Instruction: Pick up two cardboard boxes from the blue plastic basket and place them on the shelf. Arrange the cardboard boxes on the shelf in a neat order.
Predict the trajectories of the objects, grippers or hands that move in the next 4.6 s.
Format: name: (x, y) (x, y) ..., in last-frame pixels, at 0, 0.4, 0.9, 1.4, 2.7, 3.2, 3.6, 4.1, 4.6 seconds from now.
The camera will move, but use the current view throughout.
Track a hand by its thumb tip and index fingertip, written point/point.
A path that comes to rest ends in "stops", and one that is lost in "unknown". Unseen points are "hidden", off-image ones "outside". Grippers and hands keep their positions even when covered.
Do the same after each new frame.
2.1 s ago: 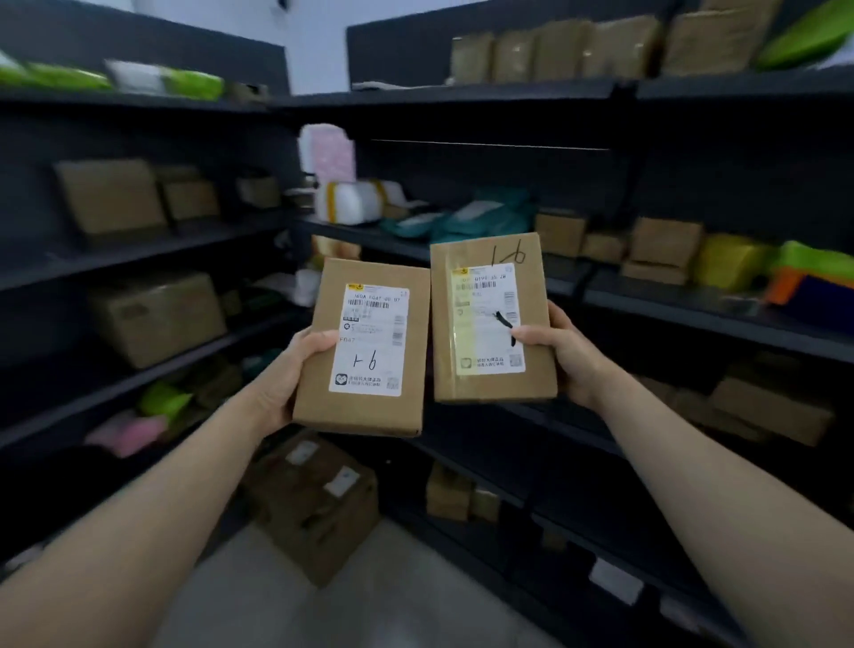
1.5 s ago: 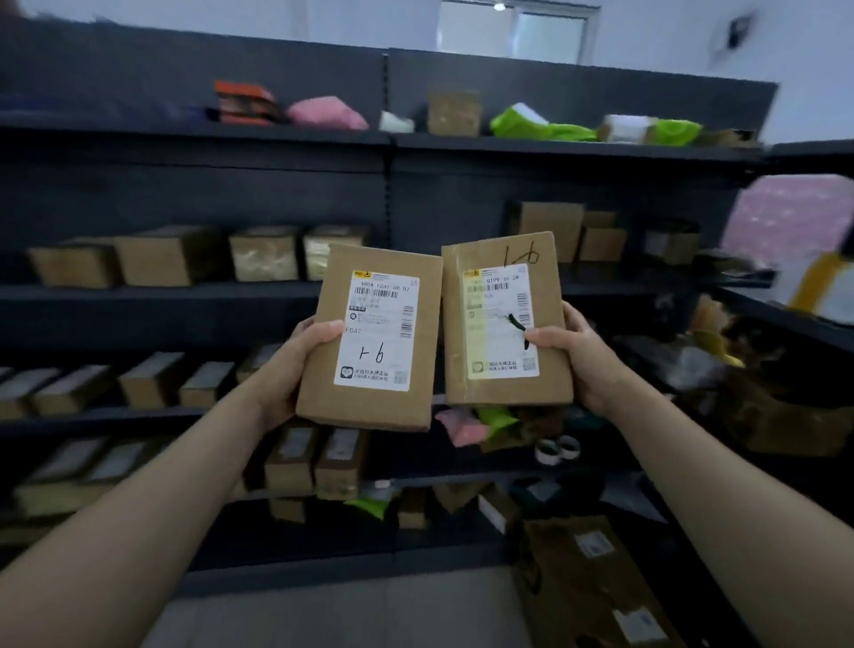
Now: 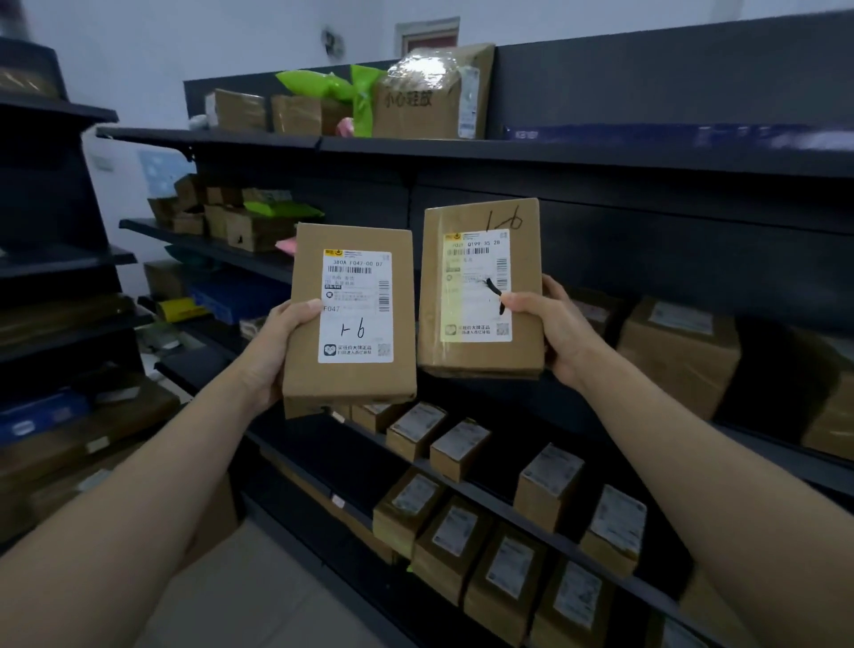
cardboard box with white label marked 1-6: (351, 318) (340, 274) (393, 268) (407, 282) (408, 268) (413, 265) (410, 264) (403, 263) (403, 263)
cardboard box with yellow-taped scribbled label: (482, 289) (437, 259) (472, 280) (475, 300) (475, 287) (478, 282) (472, 280) stops
flat brown-taped box with crosswise label: (590, 315) (590, 315) (590, 315) (590, 315) (590, 315) (590, 315) (590, 315) (564, 334) (570, 324)
left hand: (322, 304)/(320, 307) (319, 257)/(317, 265) (372, 241)/(382, 257) (392, 248)/(392, 265) (399, 274)/(415, 247) (405, 271)/(419, 244) (403, 268)/(419, 241) (528, 301)/(549, 277) (565, 339)/(597, 308)
right hand: (499, 302)/(524, 277) (439, 258)/(457, 249) (458, 250)/(464, 266) (475, 261)/(477, 279) (450, 281)/(465, 261) (457, 274)/(467, 256) (456, 274)/(466, 250) (585, 295)/(610, 271) (648, 359)/(661, 308)

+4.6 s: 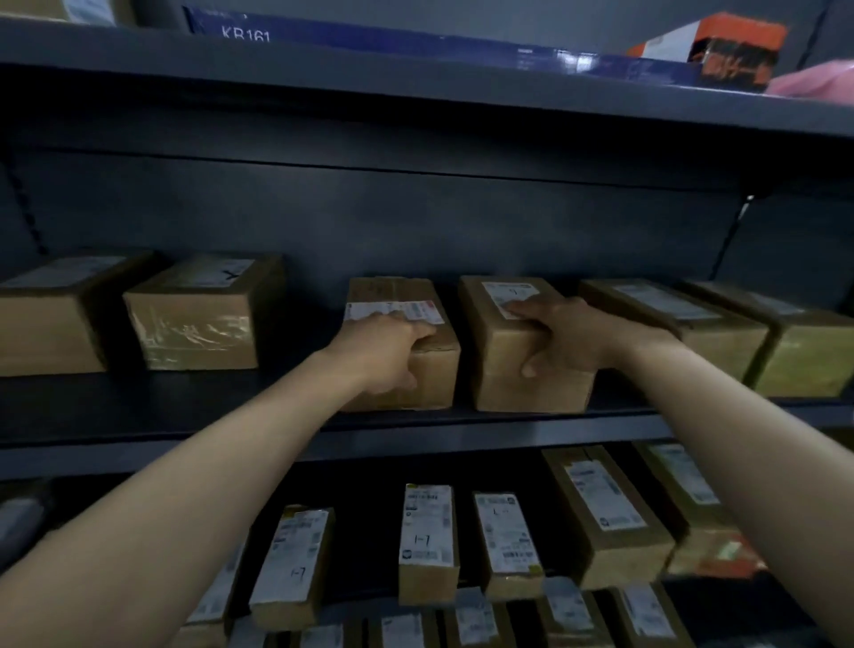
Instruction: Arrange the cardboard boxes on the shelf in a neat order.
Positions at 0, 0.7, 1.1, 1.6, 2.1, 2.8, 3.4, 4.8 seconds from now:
flat brown-taped box with crosswise label: (398, 341) (371, 324) (359, 331) stops
tall plain cardboard box with label: (524, 343) (496, 309) (505, 323) stops
cardboard box with clear-taped end: (681, 327) (681, 327) (681, 327) (674, 338) (649, 320) (631, 309) (631, 327) (631, 327)
cardboard box with yellow-taped end: (787, 341) (787, 341) (787, 341) (779, 341) (724, 318) (691, 310) (700, 309) (700, 309)
medium brown box with white label: (607, 514) (607, 514) (607, 514) (607, 514) (607, 514) (607, 514) (607, 514) (587, 472)
brown and orange cardboard box: (701, 508) (701, 508) (701, 508) (701, 508) (701, 508) (701, 508) (701, 508) (670, 460)
left hand: (417, 378)/(438, 318) (393, 351)/(408, 301) (576, 305)/(577, 269) (715, 359)/(710, 305) (670, 334)/(677, 288) (639, 319)/(650, 278) (797, 407)/(786, 388) (592, 493)/(599, 464)
right hand: (521, 370)/(505, 299) (496, 322)/(483, 276) (618, 290)/(612, 254) (792, 358)/(766, 299) (752, 328)/(731, 283) (745, 321)/(729, 279) (813, 433)/(790, 397) (687, 490)/(652, 446)

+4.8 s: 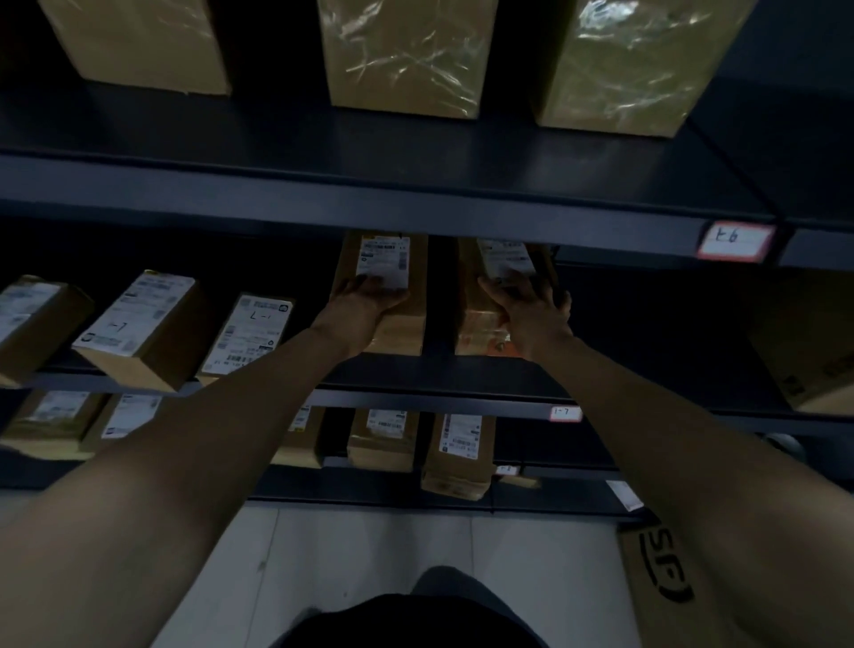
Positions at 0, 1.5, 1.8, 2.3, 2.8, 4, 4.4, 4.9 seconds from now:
medium brown box with white label: (383, 291) (400, 273) stops
brown and orange cardboard box: (504, 294) (488, 283) (488, 283) (488, 283) (488, 283) hidden hidden hidden
narrow tall box marked 1-7: (140, 330) (129, 331) (154, 314) (190, 261) (199, 250) stops
small low box with white label: (247, 339) (249, 341) (268, 324) (288, 263) (302, 260) stops
small narrow labelled box: hidden outside outside outside outside (19, 256) (36, 246) (45, 240)
small narrow labelled box: (33, 325) (33, 325) (33, 325) (33, 325) (33, 325) (104, 262) (111, 252) (121, 244)
left hand: (377, 314)/(404, 284) (100, 383)/(127, 332) (134, 340)/(159, 304) (179, 280)/(192, 244) (113, 281)/(124, 229) outside/(14, 247) outside/(16, 224) outside
right hand: (508, 330)/(483, 273) (217, 389)/(220, 340) (253, 359)/(236, 321) (281, 296)/(258, 263) (175, 292)/(181, 252) (68, 287)/(74, 249) (68, 272)/(74, 224) outside

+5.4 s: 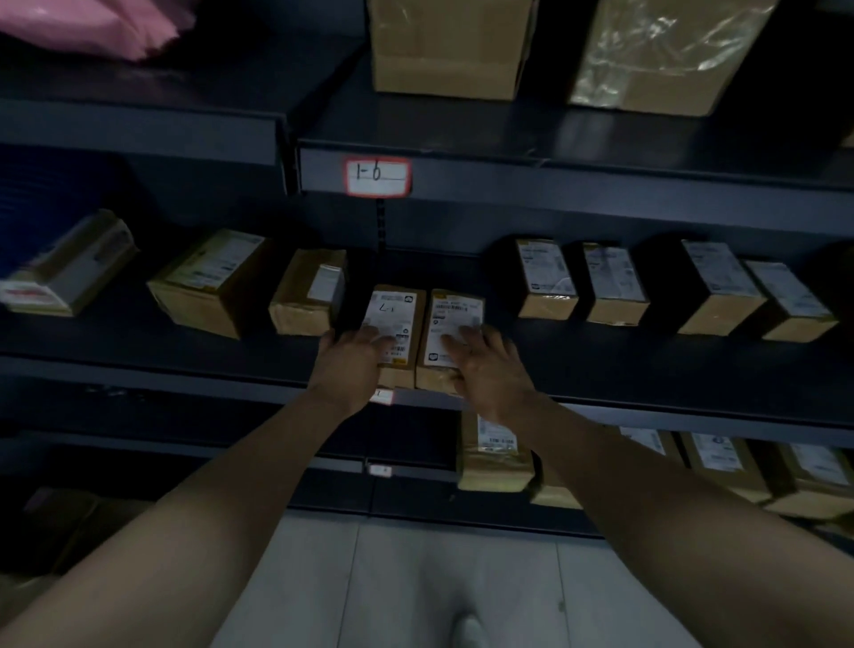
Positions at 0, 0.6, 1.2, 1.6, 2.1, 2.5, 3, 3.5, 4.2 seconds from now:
small narrow labelled box: (391, 334) (396, 274) (394, 261) (388, 266) (388, 266) (388, 266) (388, 266) (388, 266) hidden
small narrow labelled box: (451, 339) (459, 272) (461, 263) (456, 268) (456, 268) (456, 268) (456, 268) (456, 268) hidden
yellowish-taped box marked 1-8: (495, 452) (495, 452) (495, 452) (495, 452) (498, 442) (494, 440) (444, 411) (436, 408) (448, 410)
labelled box with shiny tape: (558, 481) (558, 481) (558, 481) (558, 481) (567, 450) (559, 435) (528, 405) (519, 403) (517, 404)
brown box with scribbled label: (647, 448) (647, 448) (647, 448) (647, 448) (647, 448) (647, 448) (647, 448) (647, 448) (706, 463)
left hand: (375, 357)/(394, 329) (384, 281)/(399, 263) (408, 306)/(424, 275) (477, 421)/(498, 406) (502, 478)/(512, 442) (502, 469)/(513, 437) (451, 433)/(459, 397) (436, 425)/(449, 390) (662, 509)/(671, 472)
right hand: (454, 377)/(446, 332) (464, 298)/(453, 259) (467, 309)/(460, 272) (554, 441)/(544, 417) (557, 489)/(559, 444) (553, 475)/(548, 425) (515, 430)/(511, 393) (509, 428)/(507, 393) (720, 508)/(709, 457)

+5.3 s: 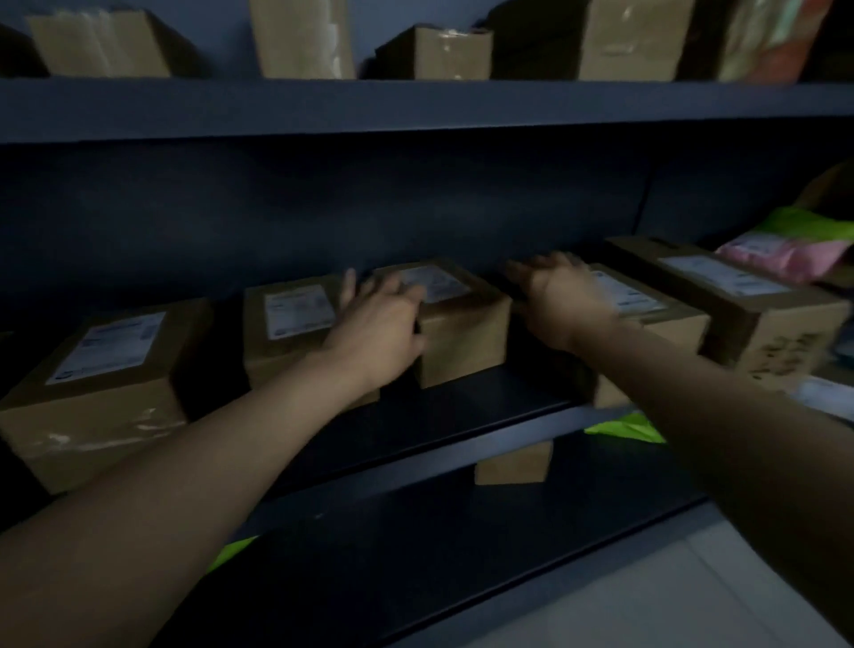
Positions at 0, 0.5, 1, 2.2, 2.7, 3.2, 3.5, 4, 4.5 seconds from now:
brown box with white shipping label: (304, 337) (303, 349) (303, 349) (315, 345) (323, 340) (321, 337) (300, 343) stops
brown box with white shipping label: (640, 327) (618, 329) (567, 304) stops
long box with handwritten Chinese characters: (741, 307) (720, 311) (645, 289) (653, 279) (653, 279) (653, 279) (653, 279) (658, 290) (659, 289)
left hand: (421, 331)/(419, 285) (645, 343)/(653, 306) (591, 320)/(596, 284) (336, 373)/(335, 319) (303, 349)/(335, 310) (311, 358)/(343, 303) (549, 329)/(549, 281) (600, 311)/(608, 272) (602, 304)/(614, 272)
right hand: (516, 298)/(500, 254) (760, 348)/(725, 281) (701, 312)/(665, 258) (426, 342)/(416, 285) (415, 344)/(397, 276) (486, 364)/(480, 303) (654, 320)/(652, 259) (688, 271)/(689, 234) (674, 278)/(679, 256)

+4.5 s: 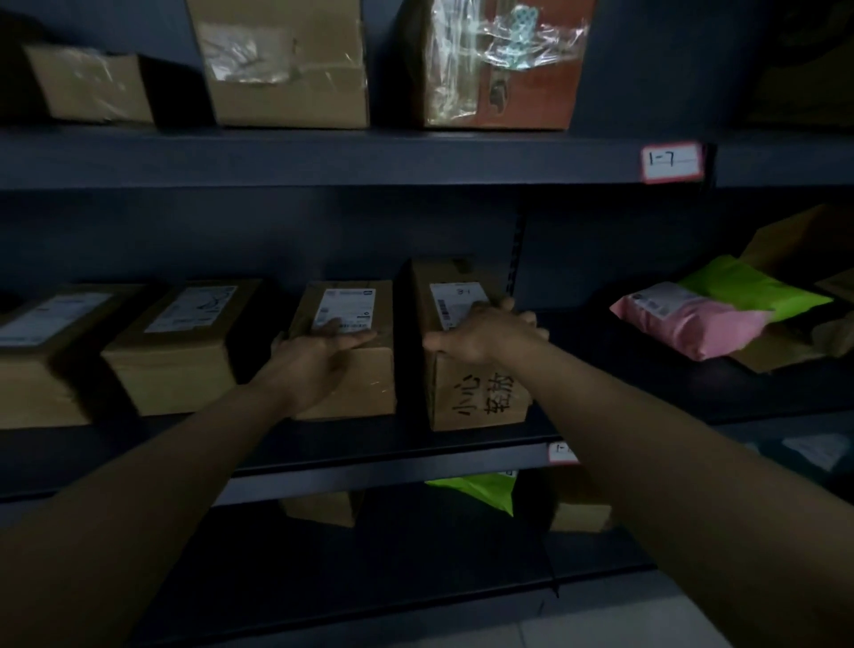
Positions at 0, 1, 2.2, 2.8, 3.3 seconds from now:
brown box with white shipping label: (60, 350) (60, 350) (82, 348) (72, 350) (74, 350)
long box with handwritten Chinese characters: (467, 345) (478, 325) stops
left hand: (342, 359)/(374, 323) (120, 393)/(132, 345) outside outside outside/(17, 368)
right hand: (420, 343)/(478, 311) (239, 392)/(269, 344) outside outside (106, 404)/(145, 353)

